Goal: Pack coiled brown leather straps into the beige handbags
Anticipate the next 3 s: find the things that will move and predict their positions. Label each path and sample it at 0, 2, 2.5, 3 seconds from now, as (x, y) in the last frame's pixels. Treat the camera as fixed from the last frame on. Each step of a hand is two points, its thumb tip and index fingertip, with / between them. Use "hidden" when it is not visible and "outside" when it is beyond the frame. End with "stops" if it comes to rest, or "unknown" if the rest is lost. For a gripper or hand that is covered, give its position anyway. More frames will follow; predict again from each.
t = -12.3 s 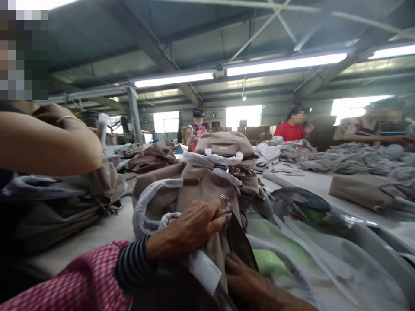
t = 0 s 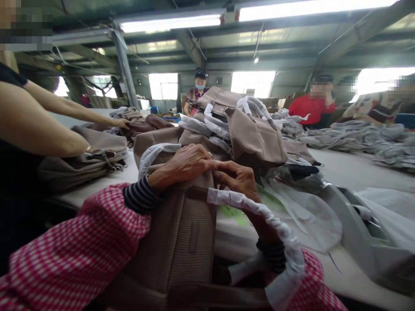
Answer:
beige handbag with wrapped handles: (174, 242) (160, 230) (175, 227) (166, 240)
left hand: (218, 163)/(205, 174) (251, 230)/(227, 252) (181, 161)/(158, 179) (183, 240)/(201, 225)

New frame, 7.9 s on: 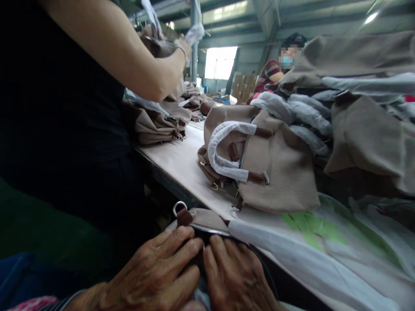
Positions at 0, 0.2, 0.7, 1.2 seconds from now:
beige handbag with wrapped handles: (201, 263) (212, 245) (260, 221) (253, 208)
left hand: (200, 282)/(196, 276) (203, 256)/(203, 259) (293, 224)/(278, 197) (249, 183)/(252, 185)
right hand: (203, 258)/(200, 253) (222, 242)/(214, 238) (284, 152)/(288, 170) (272, 161)/(272, 176)

